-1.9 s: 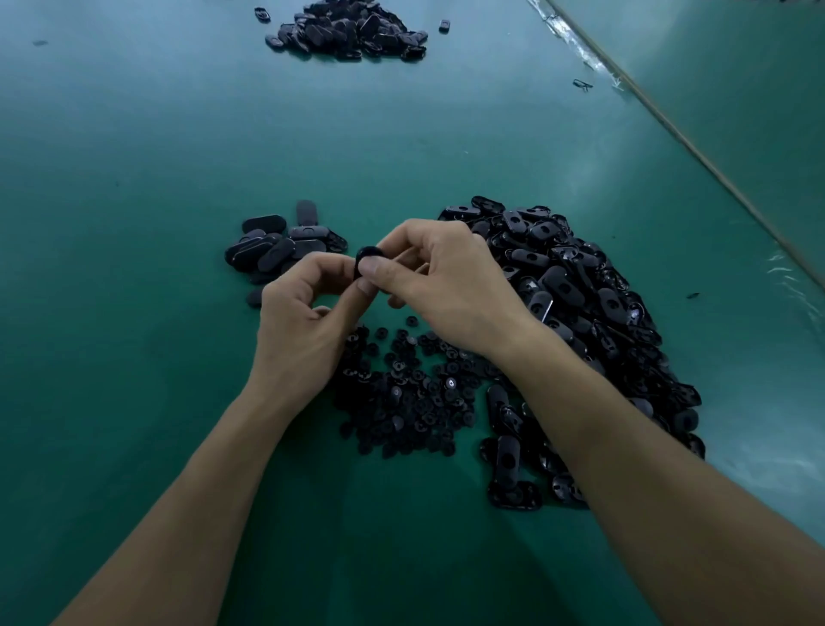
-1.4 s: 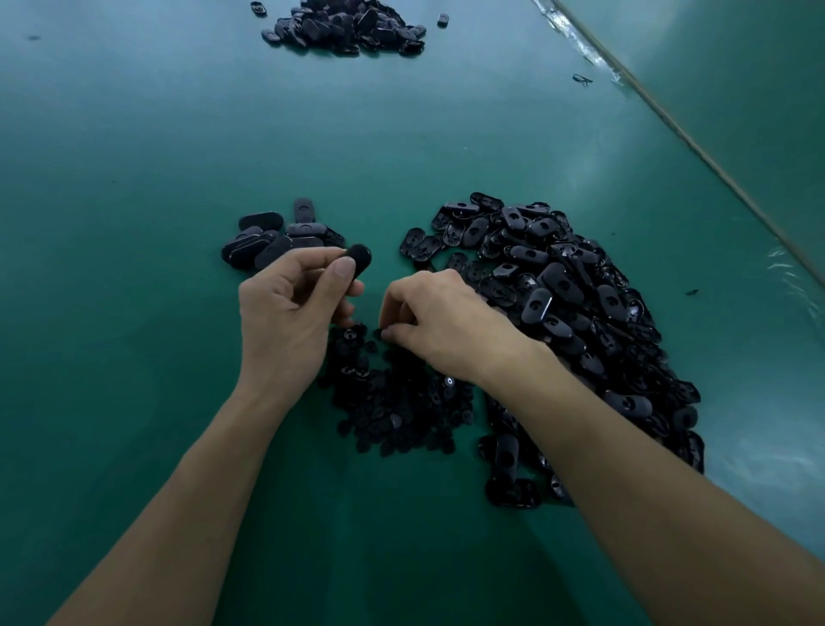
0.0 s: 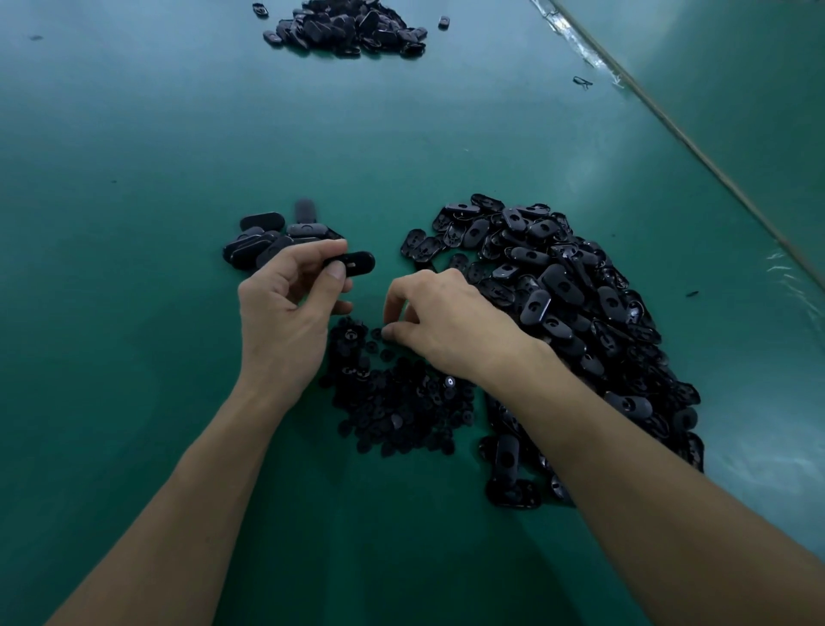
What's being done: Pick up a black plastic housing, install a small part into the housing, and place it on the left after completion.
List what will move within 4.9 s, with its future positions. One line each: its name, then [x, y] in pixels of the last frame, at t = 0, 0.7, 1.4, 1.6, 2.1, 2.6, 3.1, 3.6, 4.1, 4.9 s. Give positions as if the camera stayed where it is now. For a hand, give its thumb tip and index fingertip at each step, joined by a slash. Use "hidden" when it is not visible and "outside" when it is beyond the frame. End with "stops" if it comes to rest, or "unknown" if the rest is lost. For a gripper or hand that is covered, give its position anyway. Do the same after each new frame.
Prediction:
black oval plastic housing: [351, 265] [351, 265] [350, 266] [341, 263] [343, 265] [353, 276] [360, 276] [364, 284] [358, 286] [363, 281]
small round black part: hidden hidden hidden hidden [357, 273] [364, 280] [370, 272] [377, 278] hidden hidden
left hand: [337, 263]/[344, 243] [337, 265]/[345, 246] [335, 264]/[343, 245] [327, 262]/[332, 246] [336, 266]/[334, 248] [355, 274]/[357, 256] [365, 277]/[370, 260] [370, 294]/[375, 271] [375, 288]/[371, 277] [371, 289]/[364, 266]
right hand: [377, 326]/[385, 321] [383, 335]/[378, 335] [390, 288]/[390, 303] [395, 277]/[392, 291] [365, 273]/[359, 269] [377, 273]/[364, 273] [377, 271]/[371, 268] [378, 282]/[386, 275] [382, 280]/[375, 282] [378, 284]/[370, 276]

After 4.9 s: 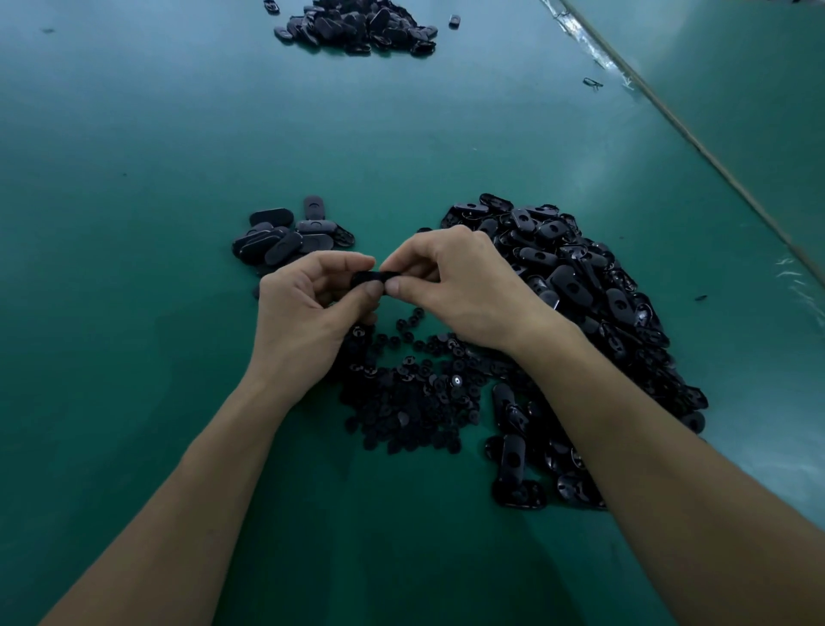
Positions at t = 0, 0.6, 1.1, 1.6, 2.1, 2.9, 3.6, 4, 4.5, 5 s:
black oval plastic housing: [374, 279] [378, 280] [376, 286] [213, 250] [222, 260] [227, 264] stops
black oval plastic housing: hidden hidden hidden hidden hidden [381, 257] [352, 262] [352, 264] [354, 271] [336, 277]
left hand: [380, 287]/[374, 264] [383, 291]/[378, 267] [381, 292]/[374, 277] [215, 243]/[209, 226] [221, 253]/[177, 213] [361, 264]/[352, 246] [339, 255]/[346, 248] [337, 262]/[347, 243] [361, 270]/[349, 258] [361, 268]/[360, 253]
right hand: [387, 282]/[379, 274] [394, 280]/[387, 279] [392, 284]/[382, 280] [459, 289]/[444, 250] [461, 270]/[455, 251] [403, 240]/[393, 244] [388, 317]/[382, 293] [418, 307]/[406, 305] [405, 311]/[411, 304] [413, 307]/[419, 307]

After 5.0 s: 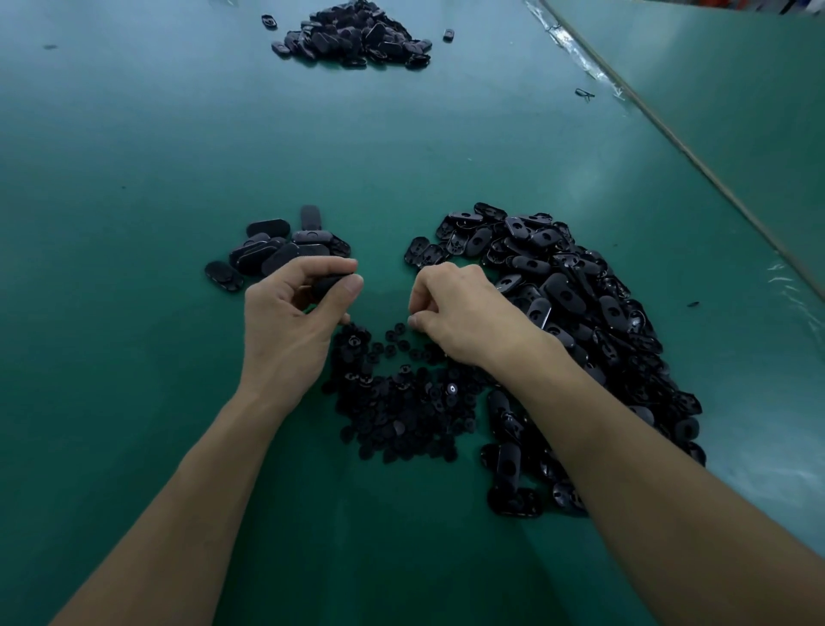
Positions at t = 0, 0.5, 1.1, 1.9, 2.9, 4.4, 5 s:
black oval plastic housing: [331, 287] [333, 288] [347, 286] [361, 280] [355, 286] [370, 286] [347, 281]
small round black part: hidden hidden [380, 271] [373, 275] [365, 282] hidden hidden
left hand: [357, 277]/[355, 263] [365, 281]/[365, 254] [358, 278]/[341, 252] [369, 285]/[359, 268] [369, 289]/[367, 274] [374, 294]/[370, 277] [349, 281]/[353, 262]
right hand: [409, 315]/[414, 315] [389, 285]/[381, 282] [384, 274]/[378, 261] [382, 275]/[378, 273] [379, 273]/[369, 275] [386, 288]/[378, 284] [402, 280]/[396, 258]

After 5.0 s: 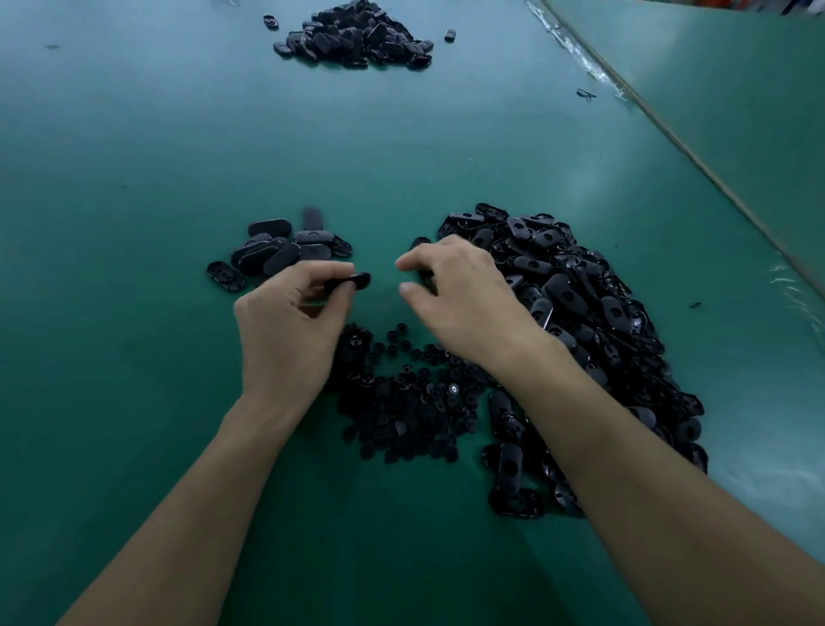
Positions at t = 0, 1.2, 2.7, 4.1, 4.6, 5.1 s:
black oval plastic housing: [349, 281] [289, 274] hidden hidden hidden hidden
black oval plastic housing: hidden [425, 258] [358, 278] [351, 275] [353, 284] [360, 285]
small round black part: hidden hidden [391, 332] [372, 275] [360, 285] [370, 284]
left hand: [351, 282]/[355, 263] [369, 285]/[367, 273] [345, 271]/[346, 253] [342, 271]/[338, 253] [369, 286]/[366, 268] [368, 289]/[366, 269]
right hand: [404, 281]/[398, 259] [436, 262]/[422, 247] [394, 331]/[383, 326] [384, 276]/[371, 268] [370, 283]/[358, 274] [384, 283]/[370, 279]

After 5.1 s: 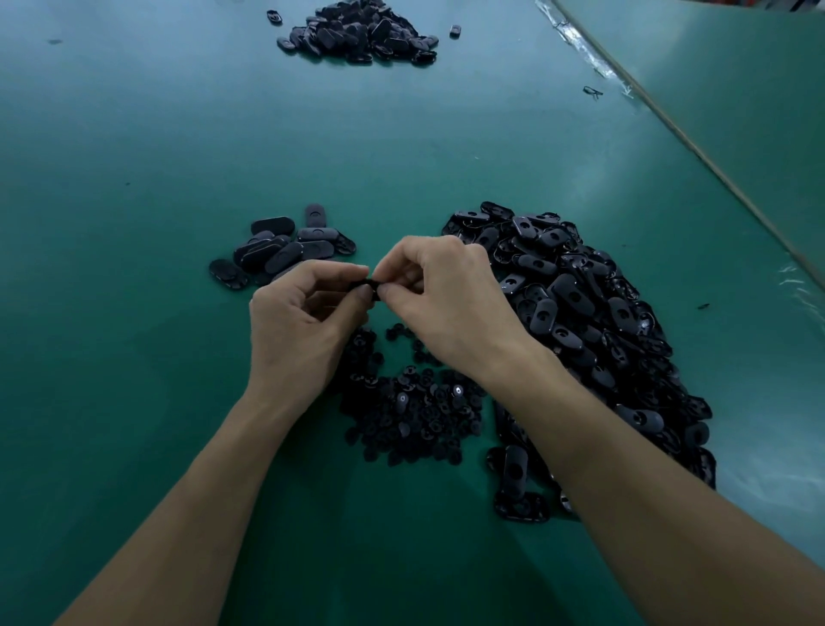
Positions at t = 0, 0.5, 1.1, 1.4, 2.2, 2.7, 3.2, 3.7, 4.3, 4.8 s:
black oval plastic housing: [363, 285] [365, 280] [362, 281] [354, 278] [364, 281] [364, 280] [351, 276] [362, 278] [346, 277] [346, 280]
left hand: [371, 288]/[370, 269] [366, 285]/[362, 269] [370, 290]/[365, 270] [367, 284]/[358, 263] [376, 292]/[366, 266] [363, 279]/[356, 260] [358, 279]/[346, 262] [365, 283]/[354, 266] [359, 284]/[345, 270] [363, 286]/[343, 266]
right hand: [388, 283]/[373, 279] [392, 277]/[380, 274] [382, 280]/[376, 278] [377, 283]/[362, 273] [377, 286]/[377, 285] [369, 286]/[376, 272] [369, 274]/[366, 277] [375, 271]/[370, 284] [366, 280]/[357, 286] [372, 286]/[359, 275]

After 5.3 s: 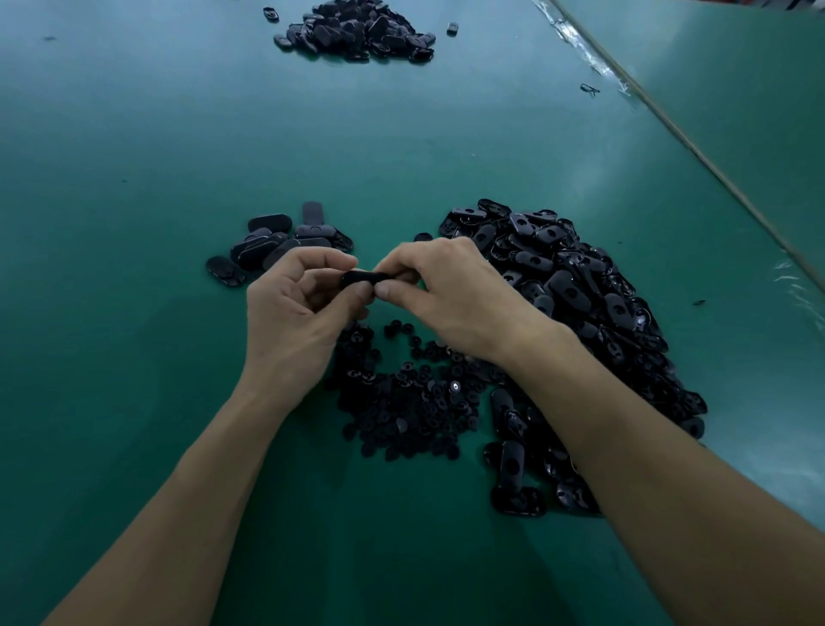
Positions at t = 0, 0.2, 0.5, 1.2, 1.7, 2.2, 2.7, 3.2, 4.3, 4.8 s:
black oval plastic housing: [365, 278] [365, 277] [365, 275] [367, 280] [353, 279] [280, 264] [268, 268] [262, 271] hidden hidden
black oval plastic housing: hidden hidden hidden hidden hidden hidden hidden [389, 299] [358, 267] [360, 269]
left hand: [367, 288]/[353, 264] [372, 287]/[352, 264] [369, 285]/[350, 264] [370, 289]/[359, 262] [352, 278]/[343, 259] [285, 263]/[274, 246] [276, 262]/[273, 240] [380, 276]/[367, 244] [343, 263]/[345, 257] [347, 265]/[346, 254]
right hand: [378, 282]/[370, 281] [378, 280]/[381, 291] [379, 279]/[376, 289] [380, 282]/[381, 292] [376, 282]/[370, 264] [476, 292]/[461, 272] [483, 259]/[457, 247] [376, 267]/[376, 246] [370, 315]/[376, 290] [386, 321]/[387, 324]

